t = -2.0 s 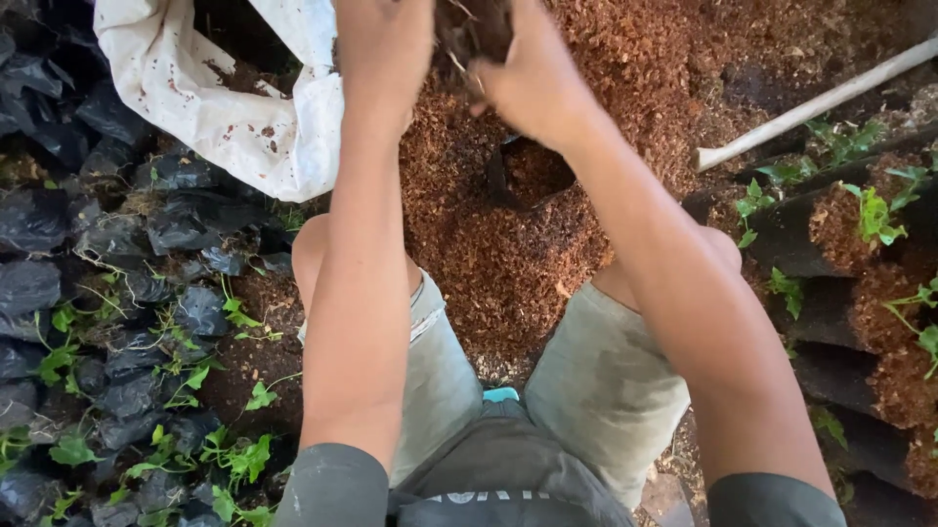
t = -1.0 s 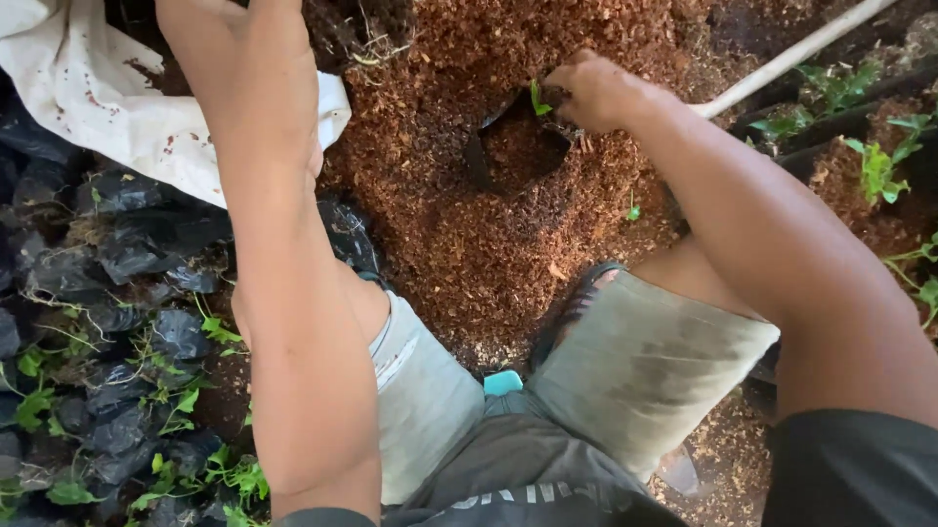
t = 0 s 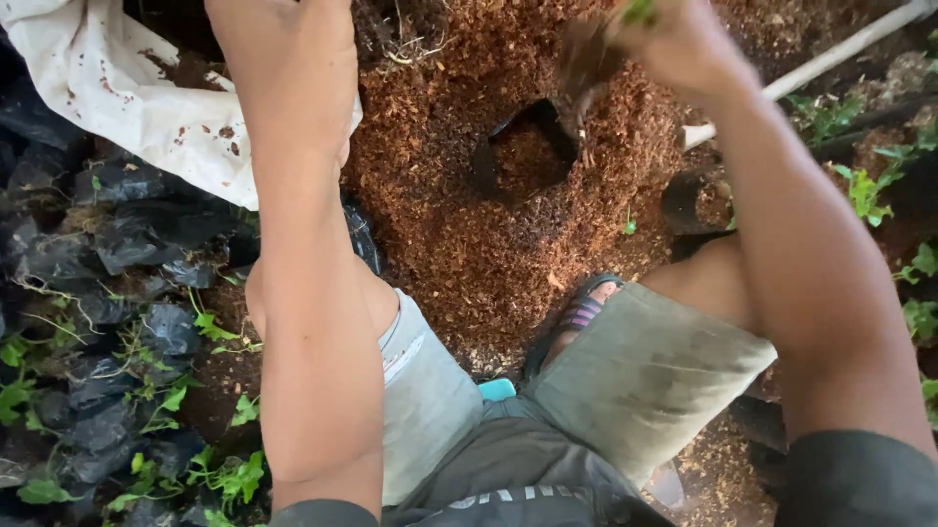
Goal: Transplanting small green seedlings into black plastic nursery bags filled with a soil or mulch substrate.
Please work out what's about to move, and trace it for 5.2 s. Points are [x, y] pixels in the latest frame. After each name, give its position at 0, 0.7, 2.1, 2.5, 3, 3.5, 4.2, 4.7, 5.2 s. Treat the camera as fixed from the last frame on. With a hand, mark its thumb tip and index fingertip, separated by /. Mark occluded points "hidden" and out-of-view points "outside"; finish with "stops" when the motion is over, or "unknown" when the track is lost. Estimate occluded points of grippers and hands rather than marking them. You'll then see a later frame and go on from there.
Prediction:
green seedling with root ball: [604, 44] [638, 34] [544, 60] [597, 63] [575, 105] [548, 135] [564, 125] [563, 127] [553, 132]
black plastic nursery bag: [525, 152] [525, 152] [525, 152] [525, 152] [502, 178] [511, 160] [533, 178] [525, 170] [534, 158]
dark clump of soil and roots: [399, 29] [409, 32] [493, 90] [577, 93] [545, 135] [514, 150] hidden hidden hidden
left hand: outside outside [471, 49]/outside [433, 86]/[430, 37] [477, 155]/[481, 143] [464, 148]/[470, 116] [487, 145]/[488, 144] [549, 193]/[539, 208] [510, 197]/[512, 194]
right hand: [617, 30]/[611, 25] [671, 7]/outside [542, 32]/[536, 20] [625, 20]/outside [605, 78]/[601, 80] [579, 131]/[584, 126] [555, 120]/[552, 118] [564, 116]/[565, 115] [550, 156]/[549, 151]

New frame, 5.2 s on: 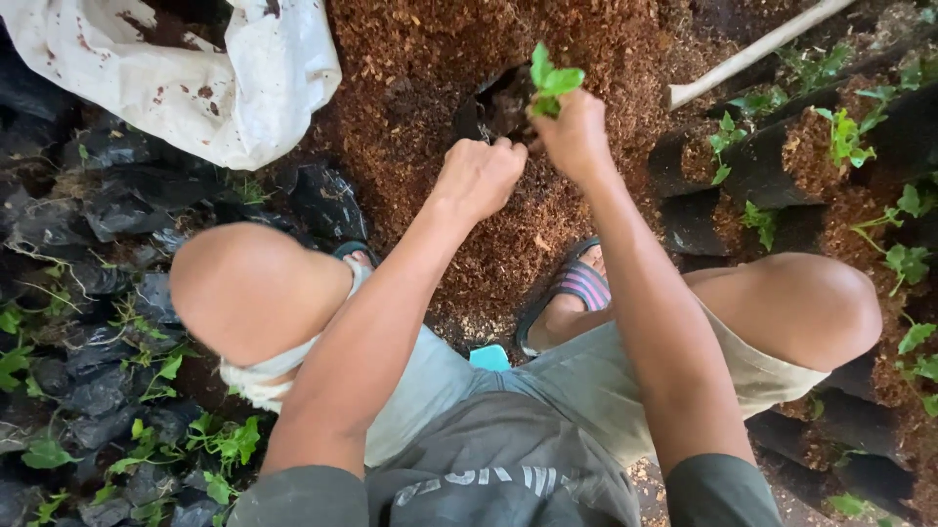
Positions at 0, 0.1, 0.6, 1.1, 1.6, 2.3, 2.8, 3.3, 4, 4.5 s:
green seedling with root ball: [542, 91] [536, 91] [520, 91] [517, 90] [507, 102] [503, 76] [502, 80] [497, 90] [517, 118] [506, 112]
black plastic nursery bag: [498, 114] [500, 113] [499, 102] [495, 87] [513, 101] stops
left hand: [498, 162]/[501, 159] [490, 140]/[491, 144] [466, 122]/[468, 112] [477, 151]/[461, 138] [491, 139]/[488, 110] [484, 130]/[486, 108] [483, 124]/[483, 104] [487, 121]/[487, 85] [495, 134]/[500, 130] [481, 119]/[484, 120]
right hand: [540, 117]/[539, 111] [538, 123]/[535, 113] [517, 122]/[516, 107] [507, 124]/[508, 114] [498, 135]/[498, 115] [516, 117]/[508, 105] [510, 109]/[510, 102] [503, 114]/[502, 106] [525, 112]/[509, 90] [521, 109]/[533, 103]

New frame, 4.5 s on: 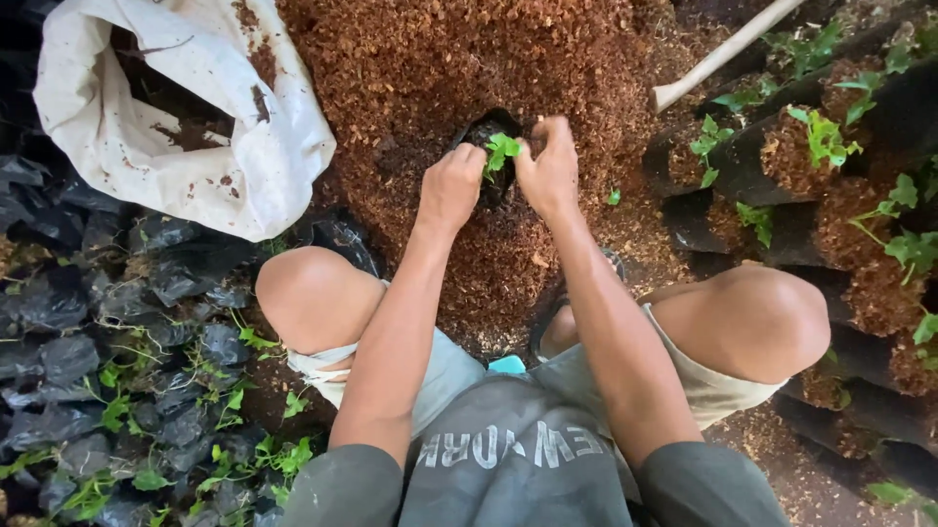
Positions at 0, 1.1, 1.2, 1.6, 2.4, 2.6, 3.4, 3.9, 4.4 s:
black plastic nursery bag: [492, 161] [494, 159] [492, 162] [492, 162] [497, 163] [501, 166] [500, 169] [505, 174] [505, 175]
right hand: [514, 146]/[525, 139] [514, 178]/[521, 146] [516, 179]/[521, 150] [508, 177]/[501, 147] [523, 176]/[517, 159] [544, 143]/[545, 121] [533, 187]/[535, 170] [524, 175]/[521, 154] [520, 175]/[521, 160]

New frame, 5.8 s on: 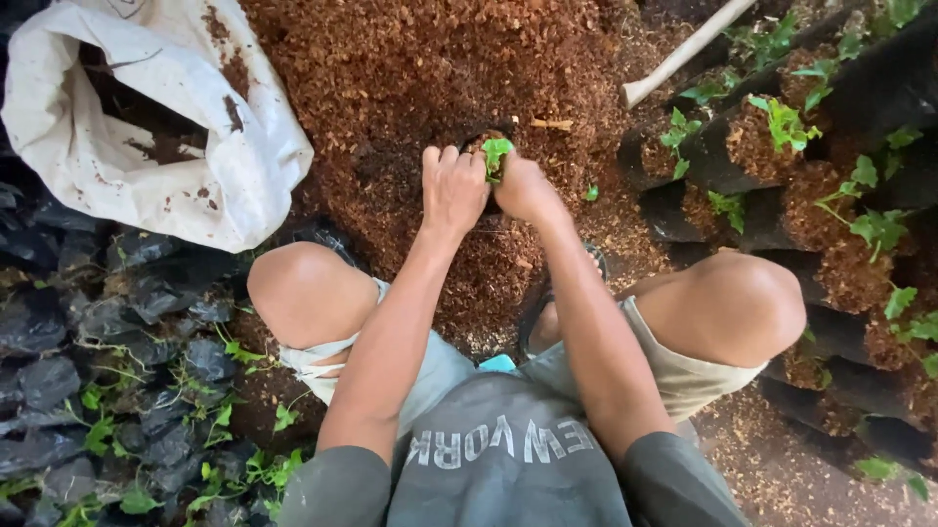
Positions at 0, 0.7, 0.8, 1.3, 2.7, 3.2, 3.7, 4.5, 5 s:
green seedling with root ball: [495, 155] [499, 151] [498, 151] [505, 169] [498, 179] [502, 197] [501, 188] stops
black plastic nursery bag: [494, 168] [499, 173] [500, 175] [501, 186] [495, 177] stops
left hand: [481, 175]/[479, 158] [485, 177]/[480, 155] [481, 173]/[478, 151] [483, 179]/[485, 171] [485, 183]/[487, 166] [488, 179]/[492, 176] [491, 191]/[492, 168] [481, 181]/[487, 167] [477, 180]/[487, 174]
right hand: [502, 185]/[504, 175] [513, 140]/[516, 147] [515, 135]/[514, 146] [503, 143]/[498, 124] [504, 162]/[504, 158] [506, 137]/[502, 130] [517, 196]/[525, 178] [516, 152]/[507, 131] [501, 165]/[500, 177]

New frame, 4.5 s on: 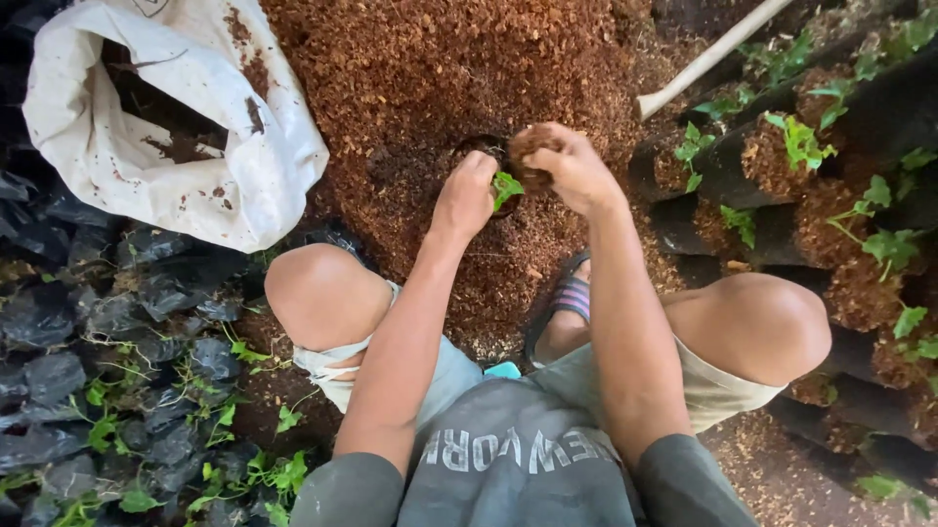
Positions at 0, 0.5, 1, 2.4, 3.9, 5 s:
green seedling with root ball: [506, 187] [504, 188] [513, 191] [513, 181] [515, 195] [515, 205]
left hand: [489, 185]/[496, 172] [484, 183]/[494, 178] [492, 187]/[503, 179] [491, 182]/[504, 139] [495, 196]/[502, 175] [498, 181]/[510, 171]
right hand: [526, 158]/[517, 136] [510, 170]/[508, 181] [495, 138]/[502, 164] [517, 199]/[515, 166] [521, 182]/[511, 158] [530, 207]/[529, 192]

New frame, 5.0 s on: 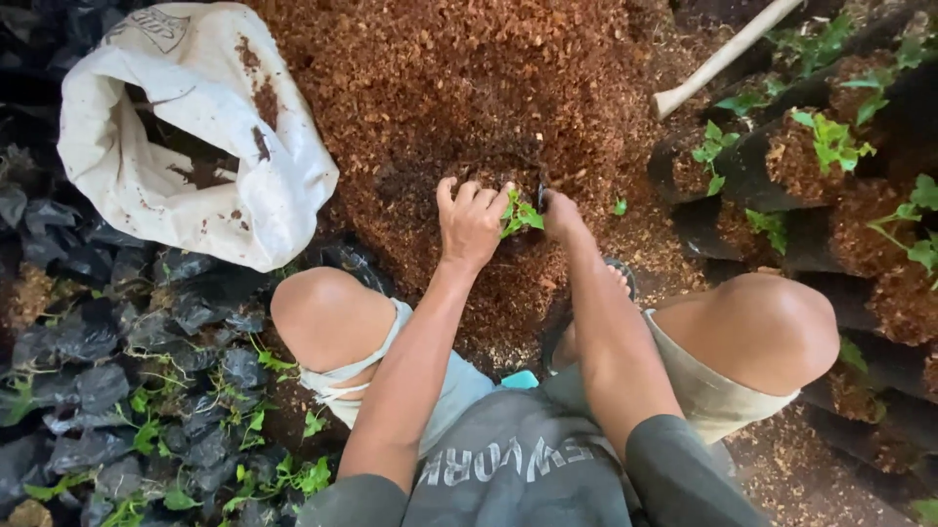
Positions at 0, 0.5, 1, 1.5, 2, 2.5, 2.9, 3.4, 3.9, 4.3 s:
green seedling with root ball: [519, 215] [523, 216] [522, 215] [527, 196] [517, 183] [518, 190] [520, 191] [529, 201] [529, 201] [555, 208]
black plastic nursery bag: [510, 198] [503, 195] [505, 195] [518, 178] [512, 177] [506, 173] [505, 178] [507, 194] [507, 194] [528, 202]
left hand: [499, 193]/[511, 182] [500, 189]/[505, 192] [505, 184]/[506, 189] [504, 180]/[505, 178] [496, 184]/[498, 175] [487, 191]/[497, 175] [497, 192]/[503, 175] [446, 153]/[449, 129] [465, 206]/[449, 174] [499, 230]/[480, 198]
right hand: [537, 214]/[535, 198] [524, 185]/[498, 165] [462, 147]/[485, 172] [531, 115]/[509, 135] [533, 190]/[527, 172] [516, 142]/[516, 134] [656, 66]/[677, 44] [545, 182]/[535, 192] [552, 174]/[539, 191] [567, 165]/[550, 189]

